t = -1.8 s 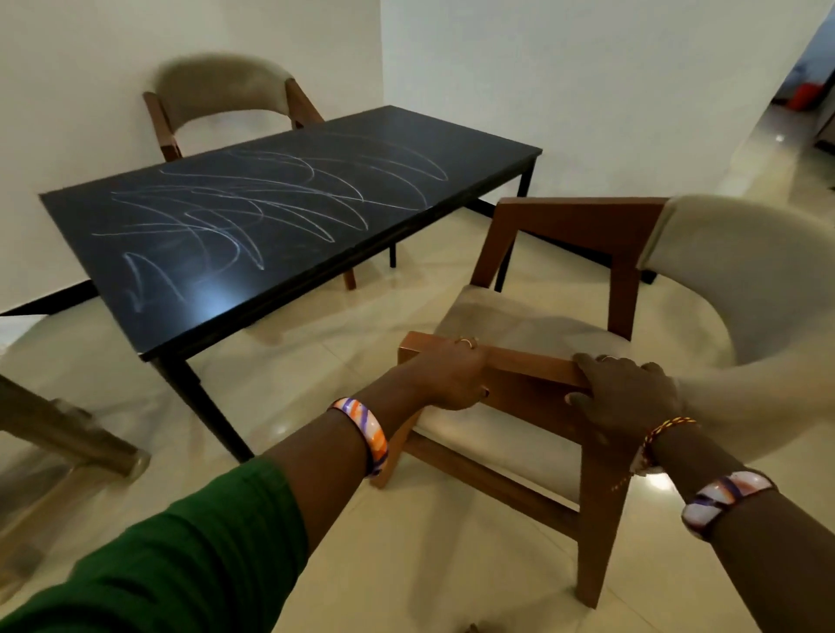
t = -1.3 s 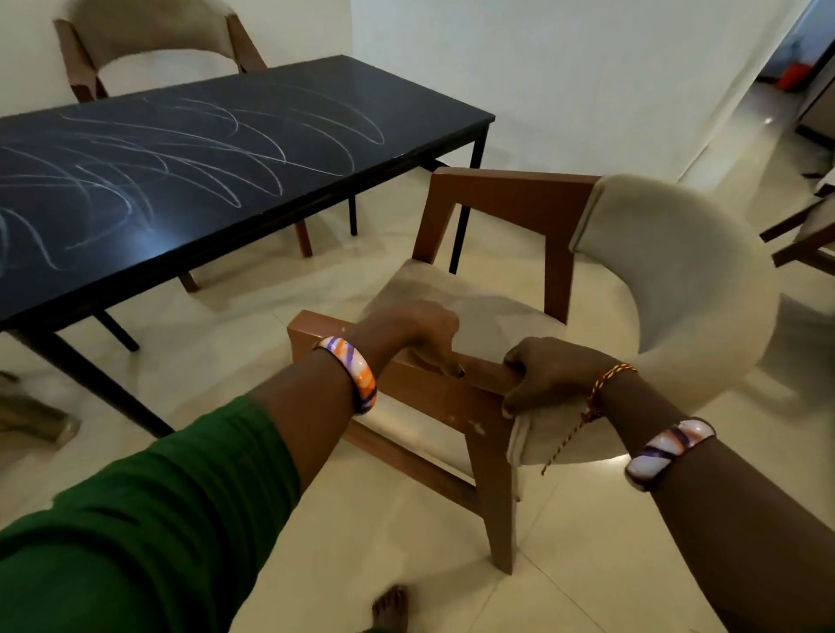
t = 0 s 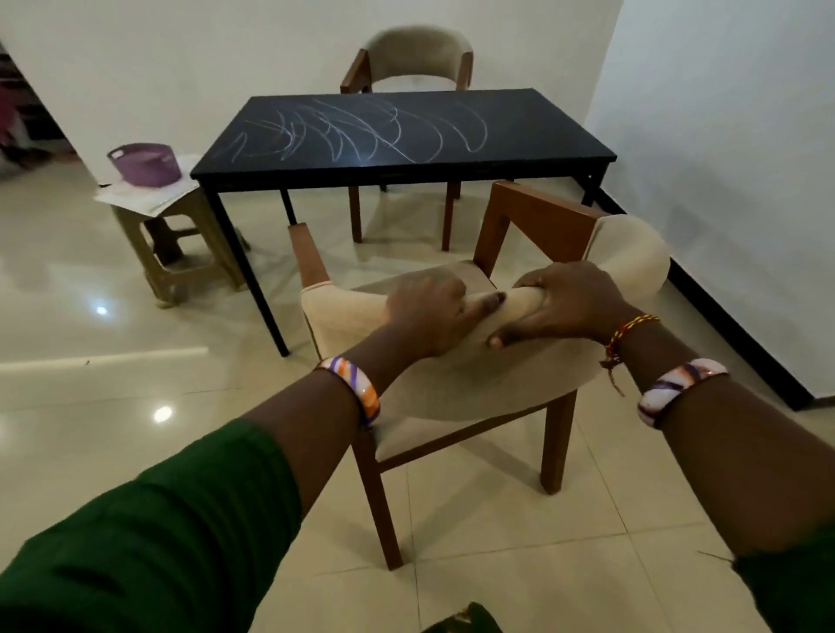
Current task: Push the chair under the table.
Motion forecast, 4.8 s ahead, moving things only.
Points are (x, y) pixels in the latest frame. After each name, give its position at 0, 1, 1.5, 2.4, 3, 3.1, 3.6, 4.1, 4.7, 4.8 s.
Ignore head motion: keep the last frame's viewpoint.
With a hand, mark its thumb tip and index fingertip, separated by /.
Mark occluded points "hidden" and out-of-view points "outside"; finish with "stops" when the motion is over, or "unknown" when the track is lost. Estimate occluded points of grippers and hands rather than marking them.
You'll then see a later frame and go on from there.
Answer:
wooden armchair with beige upholstery: (463, 346) (499, 389) (502, 389) (465, 373) (469, 379) (466, 370) (446, 332) (437, 318) stops
left hand: (499, 294)/(462, 305) (511, 322)/(491, 355) (508, 322)/(484, 339) (464, 310)/(441, 328) (449, 316)/(432, 330) (446, 305)/(432, 320) (430, 244)/(415, 270) (426, 222)/(414, 249) (421, 224)/(410, 245) (420, 219)/(410, 239)
right hand: (494, 336)/(509, 296) (575, 370)/(560, 344) (614, 349)/(573, 333) (577, 304)/(557, 321) (584, 311)/(574, 341) (577, 300)/(571, 329) (531, 242)/(527, 268) (518, 213)/(526, 255) (537, 211)/(533, 258) (534, 204)/(531, 251)

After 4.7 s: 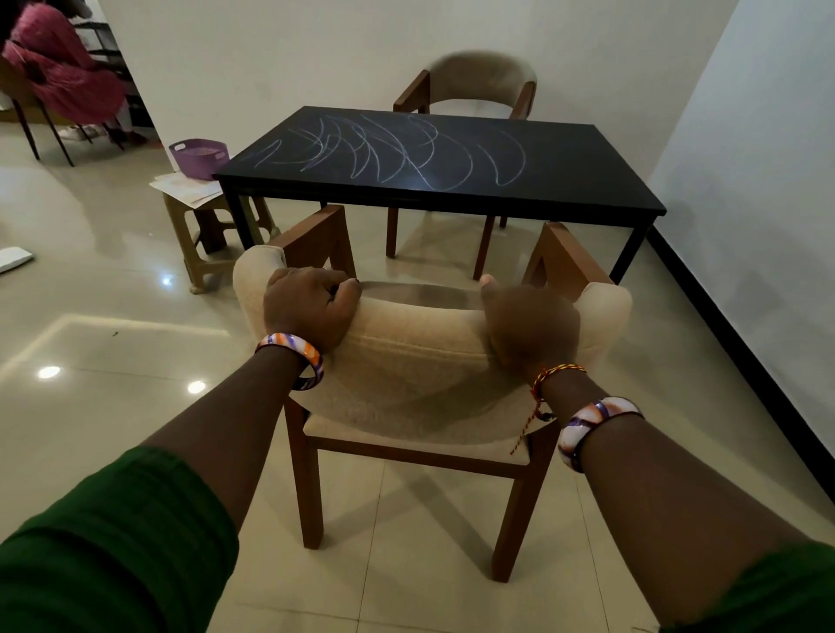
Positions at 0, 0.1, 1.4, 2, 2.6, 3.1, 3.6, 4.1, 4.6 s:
wooden armchair with beige upholstery: (420, 363) (421, 357) (411, 318) (427, 293) (333, 376) stops
left hand: (352, 270)/(354, 288) (354, 263)/(357, 280) (407, 243)/(393, 263) (586, 303)/(569, 287) (592, 271)/(579, 261) (570, 226)/(555, 218) (587, 194)/(580, 191) (621, 158)/(607, 152) (604, 141)/(589, 137)
right hand: (490, 277)/(493, 328) (490, 267)/(493, 319) (479, 247)/(483, 273) (577, 253)/(556, 259) (574, 246)/(554, 234) (559, 220)/(541, 211) (592, 179)/(571, 175) (627, 164)/(611, 158) (607, 145)/(592, 139)

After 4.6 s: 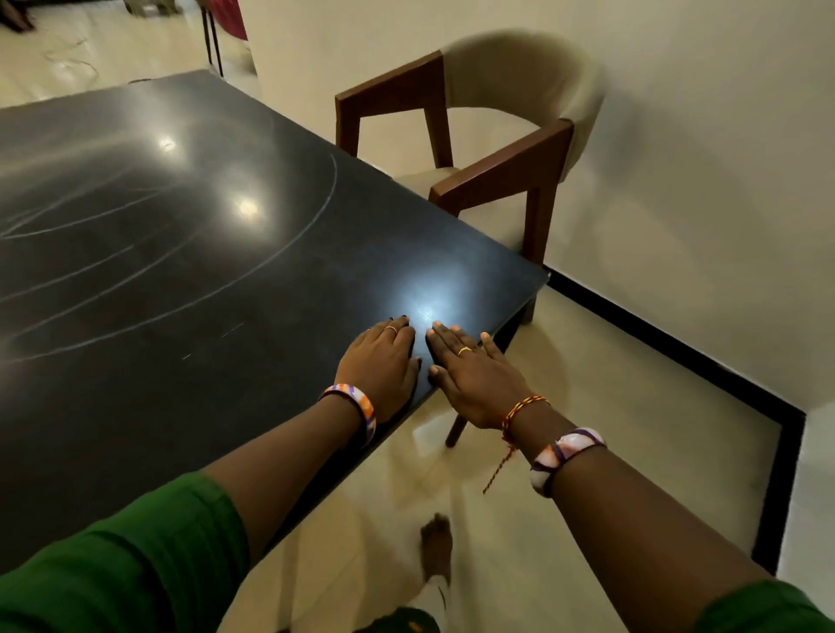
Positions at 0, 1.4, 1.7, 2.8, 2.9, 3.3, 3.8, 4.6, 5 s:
wooden armchair with beige upholstery: (470, 150) (496, 137) (486, 144) (504, 126) (504, 125) (527, 116) (537, 122) (541, 126) (527, 126)
left hand: (424, 345)/(417, 313) (538, 113)/(523, 146) (525, 132)/(516, 149) (529, 106)/(531, 126) (532, 112)/(537, 127) (566, 107)/(577, 123) (570, 113)/(576, 131) (584, 104)/(574, 132) (555, 106)/(551, 128)
right hand: (434, 360)/(429, 320) (567, 123)/(556, 112) (566, 126)/(558, 124) (601, 106)/(572, 111) (599, 105)/(570, 109) (609, 116)/(583, 99) (634, 103)/(589, 104) (620, 111)/(585, 100) (597, 109)/(565, 96)

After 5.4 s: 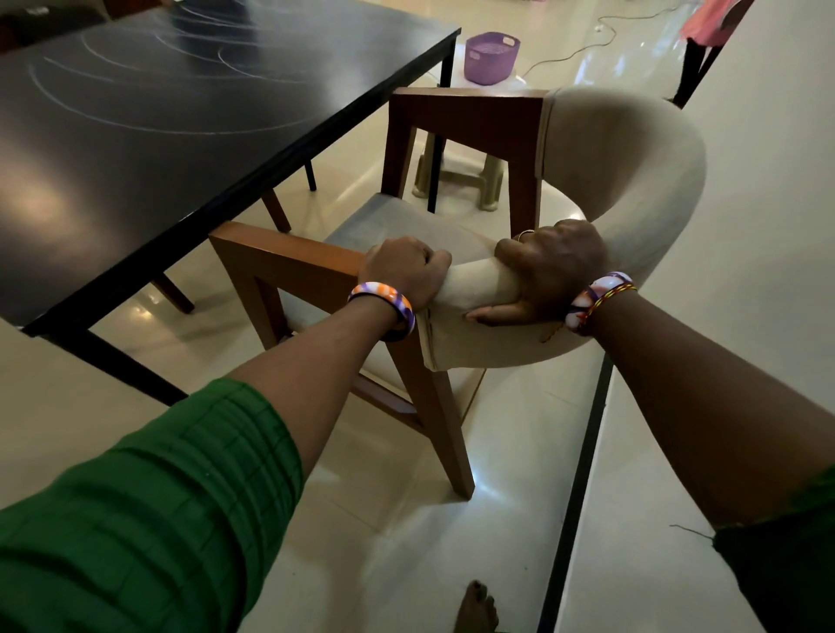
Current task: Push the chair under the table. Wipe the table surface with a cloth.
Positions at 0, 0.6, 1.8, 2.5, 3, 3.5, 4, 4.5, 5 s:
wooden armchair with beige upholstery: (454, 248) (462, 222) (463, 228) (464, 215) (433, 210) stops
left hand: (442, 243)/(429, 272) (427, 212)/(418, 244) (414, 215)/(426, 239) (623, 130)/(612, 168) (518, 77)/(489, 86) (477, 80)/(464, 89) (477, 89)/(469, 99) (534, 33)/(524, 44) (524, 28)/(516, 41)
right hand: (467, 311)/(508, 263) (455, 268)/(493, 241) (478, 269)/(463, 259) (576, 124)/(568, 121) (527, 90)/(509, 92) (494, 82)/(472, 74) (504, 83)/(468, 76) (532, 33)/(524, 40) (531, 35)/(523, 41)

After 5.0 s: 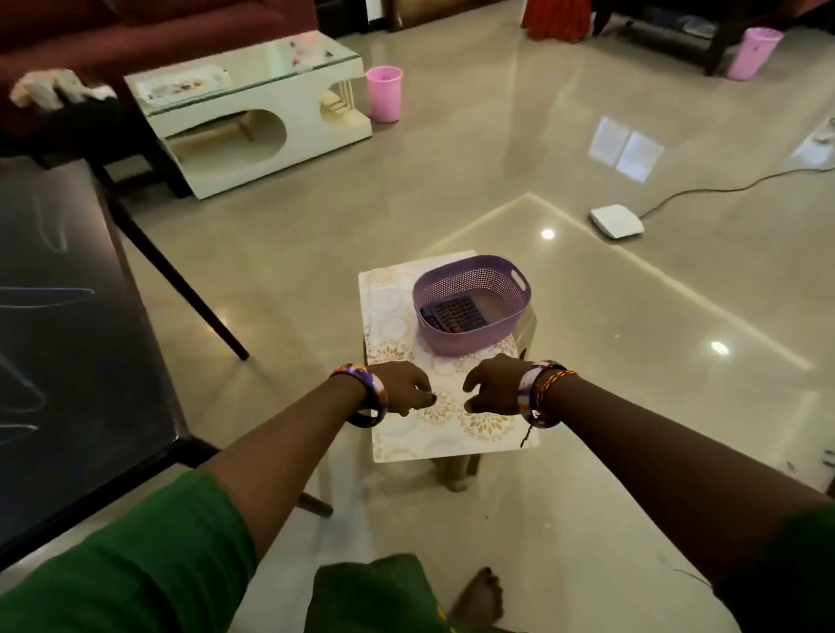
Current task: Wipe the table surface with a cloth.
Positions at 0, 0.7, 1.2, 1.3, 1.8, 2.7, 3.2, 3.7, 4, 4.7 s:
blue checkered cloth: (453, 315) (447, 315) (444, 304) (446, 292) (417, 281) (121, 430) (69, 358) (81, 303) outside outside
left hand: (434, 395)/(425, 398) (421, 302)/(412, 300) (414, 302)/(408, 300) (410, 300)/(403, 299) (376, 270)/(384, 270) outside outside outside outside outside
right hand: (459, 402)/(461, 383) (454, 318)/(464, 302) (449, 306)/(450, 301) (451, 299)/(451, 296) (403, 253)/(392, 245) (59, 481)/(18, 440) outside (16, 350)/(2, 321) outside outside

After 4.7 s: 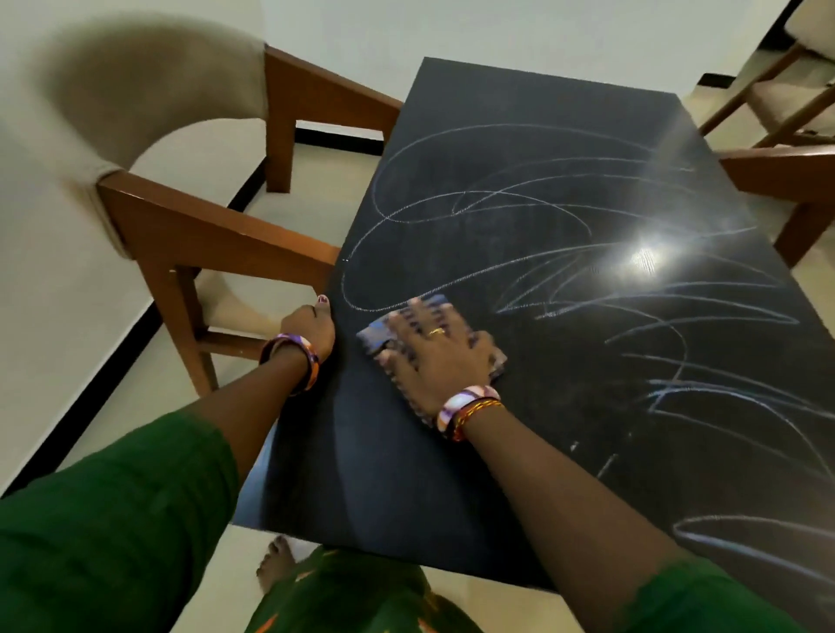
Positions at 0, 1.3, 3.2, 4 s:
blue checkered cloth: (428, 352) (419, 312) (382, 304) (376, 224)
left hand: (319, 296)/(313, 318) (306, 289)/(307, 311) (305, 316)/(306, 327) (322, 265)/(320, 271)
right hand: (407, 340)/(413, 301) (390, 311)/(390, 284) (359, 311)/(348, 277) (348, 231)/(351, 209)

